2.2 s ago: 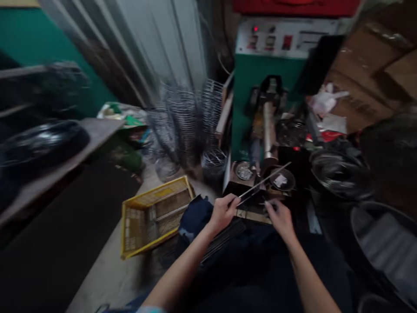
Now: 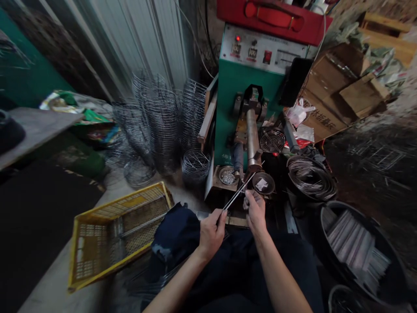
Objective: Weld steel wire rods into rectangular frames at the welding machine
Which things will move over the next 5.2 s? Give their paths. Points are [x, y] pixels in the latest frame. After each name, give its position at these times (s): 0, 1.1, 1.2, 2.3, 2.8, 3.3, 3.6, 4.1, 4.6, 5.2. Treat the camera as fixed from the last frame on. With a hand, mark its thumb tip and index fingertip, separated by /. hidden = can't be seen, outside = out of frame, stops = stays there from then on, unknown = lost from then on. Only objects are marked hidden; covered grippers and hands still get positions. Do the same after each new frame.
rectangular wire frame with crossbar: [238, 192] [242, 187] [246, 184] [184, 199] [66, 242] hidden hidden hidden hidden hidden
rectangular steel wire frame: hidden hidden hidden hidden hidden hidden hidden [201, 261] [187, 228] [231, 212]
left hand: [224, 214]/[227, 218] [227, 206]/[227, 212] [229, 201]/[229, 207] [187, 221]/[184, 226] [59, 247]/[73, 243] [101, 262]/[102, 264] [155, 279]/[153, 281] [175, 272]/[168, 280] [182, 230]/[175, 233] [225, 207]/[223, 209]
right hand: [246, 191]/[247, 196] [249, 187]/[249, 194] [252, 185]/[251, 192] [268, 237]/[267, 235] unknown

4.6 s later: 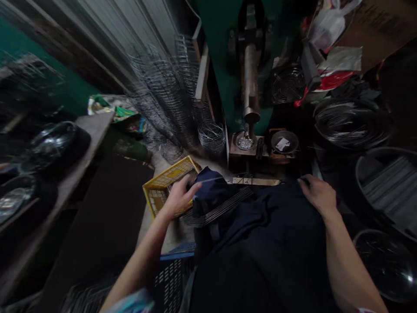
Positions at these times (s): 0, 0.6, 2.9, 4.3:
rectangular steel wire frame: [205, 183] [244, 170] [237, 196] [305, 229]
left hand: [201, 185]/[197, 187] [238, 166]/[236, 168] [201, 228]/[197, 209] unknown
right hand: [301, 182]/[303, 181] [306, 178]/[304, 178] [341, 228]/[343, 201] [282, 159]/[287, 163]

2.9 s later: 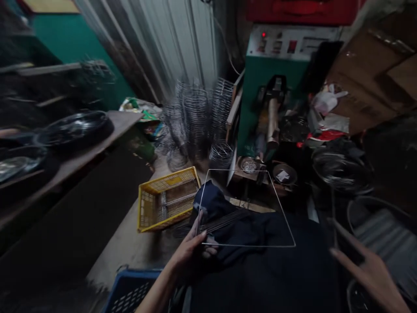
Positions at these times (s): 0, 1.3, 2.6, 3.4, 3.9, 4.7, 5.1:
rectangular steel wire frame: [242, 208] [301, 251] [307, 239] [294, 240] [294, 234] [287, 215] [297, 220]
straight steel wire rod: [334, 213] hidden hidden hidden hidden hidden outside
right hand: [333, 248]/[335, 224] [285, 183]/[289, 188] [284, 175]/[287, 179] [283, 180]/[287, 183] [340, 214]/[335, 223] [328, 189]/[327, 192] [381, 234]/[389, 224]

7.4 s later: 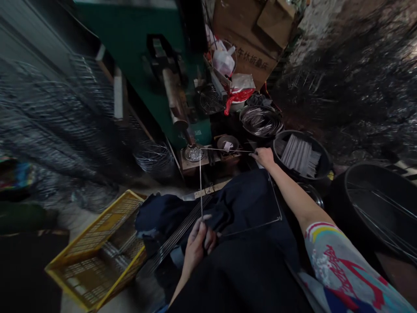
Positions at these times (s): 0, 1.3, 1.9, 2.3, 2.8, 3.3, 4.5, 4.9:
rectangular steel wire frame: [237, 190] [225, 191] [206, 175] [205, 176] [205, 176] [203, 177] [180, 196] [171, 200]
straight steel wire rod: [228, 151] [256, 174] [237, 149] [233, 153] [226, 174] [223, 194] [219, 210] [218, 188]
left hand: [205, 223]/[210, 217] [203, 233]/[198, 219] [190, 221]/[179, 207] [187, 215]/[177, 202] [178, 215]/[171, 200] [174, 215]/[169, 201] [158, 261]/[142, 244] [148, 267]/[133, 251]
right hand: [251, 152]/[256, 155] [245, 161]/[240, 163] [262, 186]/[250, 178] [263, 189]/[250, 182] [256, 195]/[248, 195] [254, 197]/[244, 195] [249, 202]/[249, 204] [248, 197]/[248, 200]

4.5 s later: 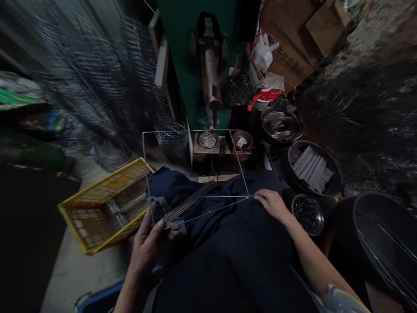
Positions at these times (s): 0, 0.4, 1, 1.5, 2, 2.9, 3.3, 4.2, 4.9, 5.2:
rectangular steel wire frame: [195, 172] [186, 174] [178, 169] [161, 173] [186, 169] [203, 188] [224, 184] [229, 179] [226, 176] [225, 178]
straight steel wire rod: [225, 197] [230, 175] [224, 156] [210, 168] [180, 187] [194, 190] [225, 181] [228, 177] [225, 175] [224, 176]
left hand: [168, 222]/[153, 205] [157, 224]/[144, 208] [159, 227]/[144, 213] [146, 228]/[130, 215] [163, 221]/[153, 208] [162, 249]/[159, 226] [187, 233]/[183, 209] [195, 223]/[184, 204] [192, 223]/[181, 202] [191, 223]/[181, 203]
right hand: [255, 196]/[254, 199] [257, 191]/[256, 193] [252, 191]/[250, 193] [229, 190]/[228, 191] [216, 214]/[211, 211] [216, 235]/[203, 221] [237, 225]/[226, 211] [237, 218]/[229, 203] stops

